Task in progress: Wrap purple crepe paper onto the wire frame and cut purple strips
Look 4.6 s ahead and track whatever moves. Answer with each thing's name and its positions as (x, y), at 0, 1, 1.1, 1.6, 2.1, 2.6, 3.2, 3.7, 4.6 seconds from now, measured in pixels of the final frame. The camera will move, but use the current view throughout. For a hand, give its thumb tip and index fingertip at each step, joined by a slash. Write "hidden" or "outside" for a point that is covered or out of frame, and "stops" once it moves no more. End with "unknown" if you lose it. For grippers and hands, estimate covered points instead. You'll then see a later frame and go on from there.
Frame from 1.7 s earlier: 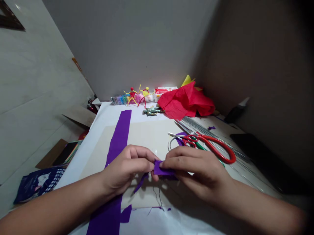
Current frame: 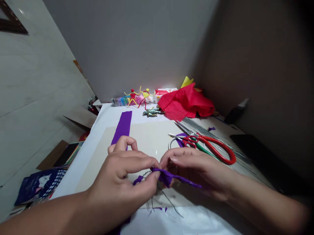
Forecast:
wire figure frame with purple crepe paper: (160, 176) (172, 185) (172, 183) (169, 176) (167, 175) (168, 172) (169, 172) (167, 173) (159, 169)
left hand: (157, 170)/(163, 177) (156, 192)/(181, 195) (164, 186)/(182, 189) (162, 178)/(175, 162) (167, 180)/(175, 180) (167, 176)/(169, 189) (167, 177)/(169, 187) (167, 178)/(167, 190) (159, 165)/(160, 164)
right hand: (170, 159)/(163, 168) (180, 193)/(171, 171) (177, 187)/(171, 168) (174, 175)/(175, 165) (180, 173)/(179, 170) (174, 177)/(167, 163) (174, 176)/(176, 174) (170, 177)/(170, 176) (178, 177)/(162, 164)

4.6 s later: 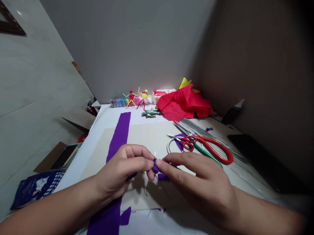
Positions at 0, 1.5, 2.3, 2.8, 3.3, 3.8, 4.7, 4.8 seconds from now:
wire figure frame with purple crepe paper: (156, 168) (157, 165) (156, 165) (155, 167) (156, 167) (161, 176) (161, 186) (160, 183)
left hand: (156, 165)/(157, 163) (161, 164)/(162, 171) (164, 166)/(163, 173) (157, 166)/(161, 175) (154, 162)/(161, 167) (156, 171)/(166, 176) (156, 183)/(159, 189) (154, 178)/(156, 185)
right hand: (174, 175)/(158, 164) (173, 173)/(159, 168) (172, 167)/(163, 165) (168, 172)/(159, 171) (169, 171)/(162, 169) (169, 173)/(163, 168) (166, 186)/(168, 180) (167, 182)/(169, 179)

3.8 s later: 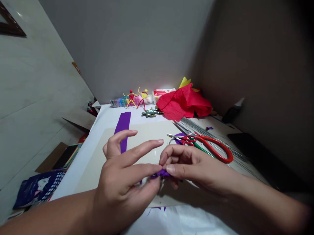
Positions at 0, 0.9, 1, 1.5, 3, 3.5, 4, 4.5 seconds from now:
wire figure frame with purple crepe paper: (159, 174) (160, 184) (159, 181) (161, 175) (162, 174) (161, 173) stops
left hand: (155, 170)/(165, 175) (154, 182)/(158, 188) (153, 177)/(155, 183) (162, 181)/(172, 182) (162, 173)/(165, 193) (160, 172)/(164, 188) (161, 169)/(163, 185) (159, 168)/(161, 180)
right hand: (167, 172)/(162, 167) (165, 185)/(167, 179) (166, 181)/(168, 178) (169, 174)/(174, 174) (165, 167)/(168, 168) (165, 166)/(166, 168) (168, 161)/(168, 162) (167, 166)/(170, 174)

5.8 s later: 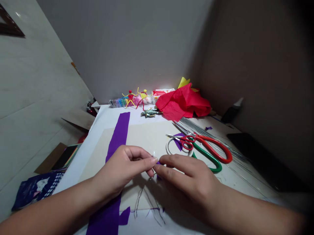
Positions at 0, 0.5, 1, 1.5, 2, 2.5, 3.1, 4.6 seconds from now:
wire figure frame with purple crepe paper: (155, 171) (155, 170) (158, 172) (156, 171) (144, 151) (138, 154) (149, 168) (166, 224)
thin white tape roll: (174, 148) (174, 148) (174, 148) (174, 148) (174, 148) (172, 148) (153, 148) (162, 178)
small red scissors: (183, 141) (183, 141) (183, 141) (183, 141) (183, 141) (175, 138) (168, 138) (168, 138)
small purple crepe paper scrap: (179, 141) (179, 141) (179, 141) (179, 141) (179, 141) (176, 137) (158, 145) (158, 145)
left hand: (158, 159)/(155, 170) (158, 161)/(155, 170) (159, 165)/(161, 174) (152, 165)/(157, 170) (138, 147)/(142, 147) (136, 144)/(135, 156) (150, 161)/(152, 167) (171, 228)/outside
right hand: (165, 178)/(153, 169) (163, 165)/(162, 169) (167, 171)/(167, 174) (163, 163)/(163, 169) (172, 148)/(169, 150) (177, 156)/(177, 159) (164, 165)/(161, 168) (172, 174)/(160, 168)

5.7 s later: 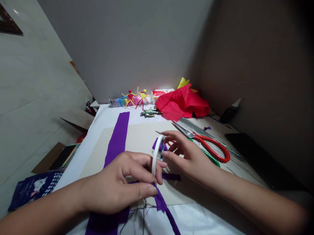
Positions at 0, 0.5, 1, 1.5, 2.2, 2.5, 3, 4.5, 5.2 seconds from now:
wire figure frame with purple crepe paper: (156, 196) (156, 194) (154, 188) (159, 193) (157, 190) (158, 190) (157, 187) stops
thin white tape roll: (158, 155) (158, 159) (160, 152) (160, 161) (161, 158) (162, 159) (160, 155) (157, 159) (161, 167)
left hand: (160, 190)/(159, 204) (159, 188)/(156, 204) (155, 181)/(155, 194) (158, 187)/(158, 203) (157, 183)/(162, 192) (156, 183)/(164, 191) (155, 178)/(163, 187) (150, 179)/(162, 186) (151, 179)/(163, 184)
right hand: (165, 151)/(162, 137) (172, 157)/(164, 156) (172, 143)/(172, 143) (171, 167)/(159, 154) (174, 150)/(167, 138) (176, 152)/(167, 150) (172, 154)/(165, 141) (171, 159)/(163, 157) (170, 159)/(162, 153)

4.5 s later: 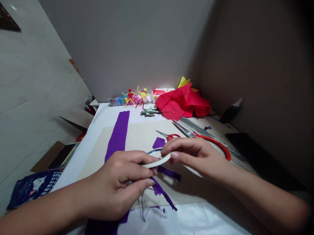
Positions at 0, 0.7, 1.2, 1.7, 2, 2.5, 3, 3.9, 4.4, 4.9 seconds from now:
wire figure frame with purple crepe paper: (155, 186) (155, 186) (157, 182) (155, 183) (159, 189) (155, 186) (160, 195) (164, 187) (167, 189) (166, 188)
thin white tape roll: (156, 158) (161, 166) (159, 160) (160, 153) (159, 162) (161, 156) (163, 161) (151, 151) (152, 152) (154, 156)
left hand: (150, 179)/(162, 186) (151, 178)/(163, 184) (153, 178)/(162, 187) (152, 176)/(163, 183) (156, 180)/(165, 189) (152, 179)/(165, 186) (158, 184)/(163, 201) (162, 180)/(165, 195) (162, 181)/(164, 198) (164, 183)/(164, 198)
right hand: (171, 158)/(163, 156) (170, 158)/(162, 152) (173, 156)/(167, 158) (173, 145)/(169, 143) (171, 169)/(159, 165) (174, 152)/(169, 148) (172, 165)/(165, 143) (168, 171)/(161, 168) (168, 173)/(157, 163) (169, 171)/(163, 171)

